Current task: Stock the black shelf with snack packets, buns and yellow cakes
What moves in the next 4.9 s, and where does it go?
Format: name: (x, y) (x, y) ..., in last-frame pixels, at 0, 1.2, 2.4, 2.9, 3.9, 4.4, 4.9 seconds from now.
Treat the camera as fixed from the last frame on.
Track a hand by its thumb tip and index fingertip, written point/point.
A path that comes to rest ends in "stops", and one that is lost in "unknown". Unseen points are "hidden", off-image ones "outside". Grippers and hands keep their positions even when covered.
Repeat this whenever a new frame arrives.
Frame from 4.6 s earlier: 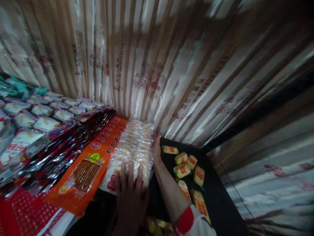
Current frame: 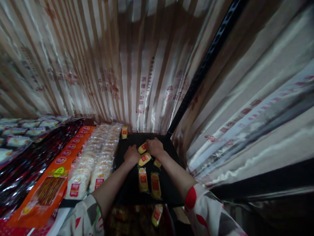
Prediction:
yellow cake packet: (143, 148) (124, 133) (121, 134) stops
yellow cake packet: (145, 159) (145, 159) (145, 159) (141, 158) (129, 146) (123, 138) (123, 138)
left hand: (137, 151)/(137, 147) (126, 146)/(127, 137) (126, 152)/(128, 147) (138, 163)/(137, 159) (126, 159)/(125, 150) (124, 156)/(124, 144) (124, 153)/(123, 142)
right hand: (146, 144)/(146, 146) (127, 133)/(129, 127) (133, 140)/(132, 135) (145, 158)/(142, 157) (130, 149)/(130, 146) (125, 141)/(125, 139) (124, 141)/(123, 138)

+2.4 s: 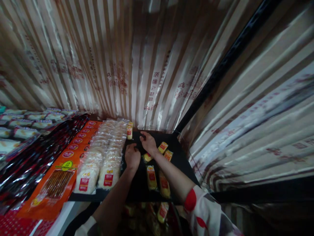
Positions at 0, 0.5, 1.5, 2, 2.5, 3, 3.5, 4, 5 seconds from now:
yellow cake packet: (147, 157) (149, 156) (136, 143) (130, 134) stops
yellow cake packet: (152, 177) (152, 177) (152, 177) (152, 177) (152, 177) (152, 177) (151, 177) (143, 169) (129, 140)
left hand: (134, 149)/(136, 144) (146, 161)/(145, 157) (135, 156)/(133, 147) (132, 153)/(132, 141) (132, 150)/(131, 139) (133, 156)/(135, 148) (146, 182)/(148, 175) (140, 175)/(141, 168) (132, 153)/(132, 147)
right hand: (141, 137)/(140, 132) (153, 156)/(150, 154) (138, 146)/(138, 143) (132, 138)/(132, 135) (131, 138)/(130, 135) (147, 142)/(145, 139) (154, 175)/(151, 167) unknown

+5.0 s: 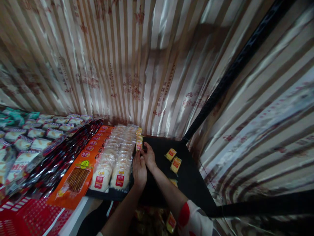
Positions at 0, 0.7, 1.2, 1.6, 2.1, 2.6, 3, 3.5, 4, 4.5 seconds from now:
yellow cake packet: (176, 165) (176, 165) (176, 165) (176, 166) (173, 164) (150, 151) (139, 149) stops
yellow cake packet: (173, 184) (173, 184) (173, 184) (173, 184) (173, 184) (173, 184) (173, 184) (173, 184) (173, 184) (174, 195)
left hand: (141, 157)/(141, 152) (140, 158)/(140, 151) (143, 162)/(142, 156) (163, 174)/(164, 165) (171, 177)/(173, 168) (149, 171)/(149, 158) (142, 168)/(142, 156) (141, 167)/(140, 155) (141, 170)/(141, 157) (166, 194)/(165, 186)
right hand: (142, 150)/(143, 142) (140, 150)/(140, 140) (149, 153)/(148, 147) (178, 164)/(181, 160) (175, 166)/(176, 166) (152, 157)/(154, 152) (141, 155)/(141, 149) (139, 154)/(139, 145) (142, 158)/(141, 149) (177, 179)/(175, 172)

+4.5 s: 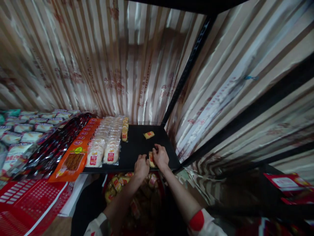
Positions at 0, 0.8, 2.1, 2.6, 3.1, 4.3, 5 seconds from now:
yellow cake packet: (152, 159) (136, 149) (123, 136) (124, 138) (124, 138) (124, 138) hidden
yellow cake packet: (149, 134) (149, 134) (149, 134) (144, 144) (137, 156) (124, 142) (124, 143)
left hand: (146, 160)/(146, 156) (134, 156)/(133, 149) (126, 147)/(126, 141) (129, 149)/(128, 143) (131, 161)/(134, 156) (126, 159)/(125, 146) (127, 155)/(125, 147)
right hand: (154, 149)/(154, 146) (138, 153)/(138, 150) (129, 141)/(129, 135) unknown

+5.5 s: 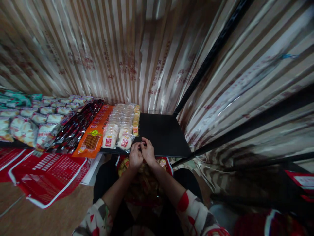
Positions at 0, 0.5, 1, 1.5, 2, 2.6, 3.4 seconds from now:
yellow cake packet: hidden hidden (139, 162) (137, 163) (138, 166) (141, 144) (136, 133)
left hand: (138, 151)/(141, 142) (136, 143)/(140, 143) (133, 166)/(137, 162) (132, 166)/(133, 159) (134, 166)/(134, 160) (138, 148)/(136, 137) (137, 144)/(138, 137)
right hand: (142, 143)/(141, 138) (146, 150)/(143, 148) (142, 166)/(141, 162) (145, 164)/(143, 165) (144, 172)/(142, 168) (142, 149)/(142, 147) (138, 135)/(138, 133)

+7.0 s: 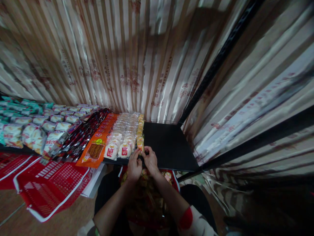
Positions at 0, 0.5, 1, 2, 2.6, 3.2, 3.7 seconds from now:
yellow cake packet: hidden hidden hidden hidden (148, 189) (146, 170) (139, 150)
left hand: (138, 160)/(142, 151) (137, 160)/(141, 150) (136, 160)/(140, 151) (141, 197)/(145, 195) (145, 187)/(144, 179) (141, 176)/(140, 173) (137, 160)/(136, 154)
right hand: (143, 152)/(143, 149) (142, 149)/(142, 143) (141, 149)/(141, 142) (149, 194)/(150, 189) unknown

